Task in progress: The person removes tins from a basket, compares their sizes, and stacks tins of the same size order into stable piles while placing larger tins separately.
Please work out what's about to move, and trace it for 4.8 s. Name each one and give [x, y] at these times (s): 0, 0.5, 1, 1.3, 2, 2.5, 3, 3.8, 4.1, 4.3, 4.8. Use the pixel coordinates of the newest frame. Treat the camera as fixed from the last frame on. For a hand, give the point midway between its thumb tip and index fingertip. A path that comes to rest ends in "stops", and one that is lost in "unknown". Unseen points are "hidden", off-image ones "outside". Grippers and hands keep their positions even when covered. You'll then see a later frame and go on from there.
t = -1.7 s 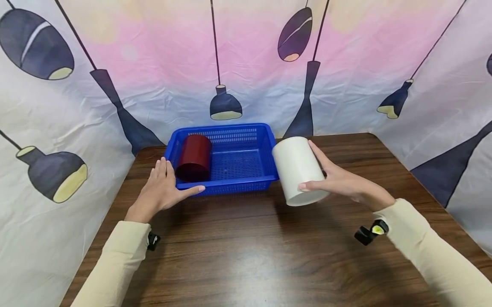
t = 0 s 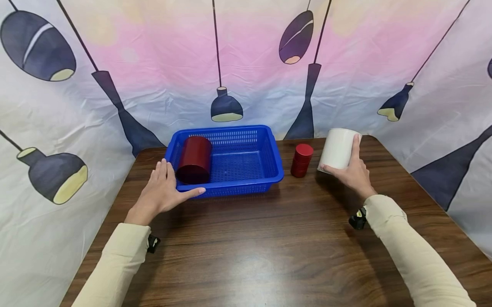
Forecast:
right hand: [336, 150] [334, 150] [331, 154] [331, 156] [332, 158] [332, 158] [334, 158] [337, 158] [340, 153] [341, 149] [304, 148]

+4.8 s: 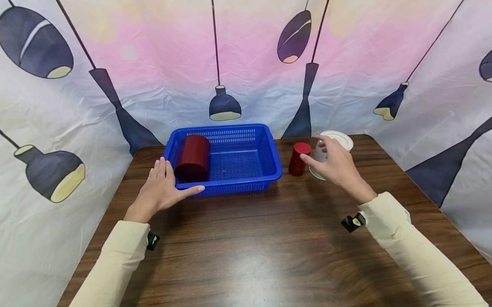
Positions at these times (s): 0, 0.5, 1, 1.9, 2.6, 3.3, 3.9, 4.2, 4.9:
large dark red tin: [193, 159] [193, 159] [193, 159] [192, 157] [191, 158] [194, 159] [202, 154] [206, 148] [216, 144]
right hand: [302, 146] [246, 149] [207, 158] [187, 152] [186, 149] [188, 149] [197, 142] [198, 136] [210, 131]

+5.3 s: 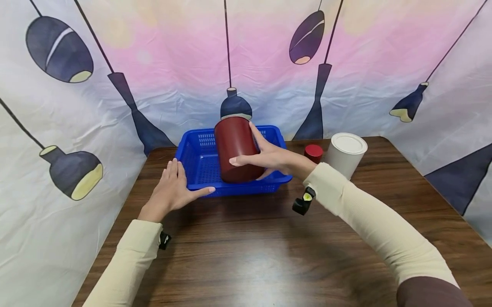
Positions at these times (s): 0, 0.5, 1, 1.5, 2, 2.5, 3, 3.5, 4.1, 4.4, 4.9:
large dark red tin: [238, 149] [266, 167] [302, 186] [339, 196] [372, 196] [381, 184] [384, 174] [387, 173] [386, 173] stops
right hand: [235, 138] [266, 158] [305, 180] [345, 191] [380, 189] [389, 179] stops

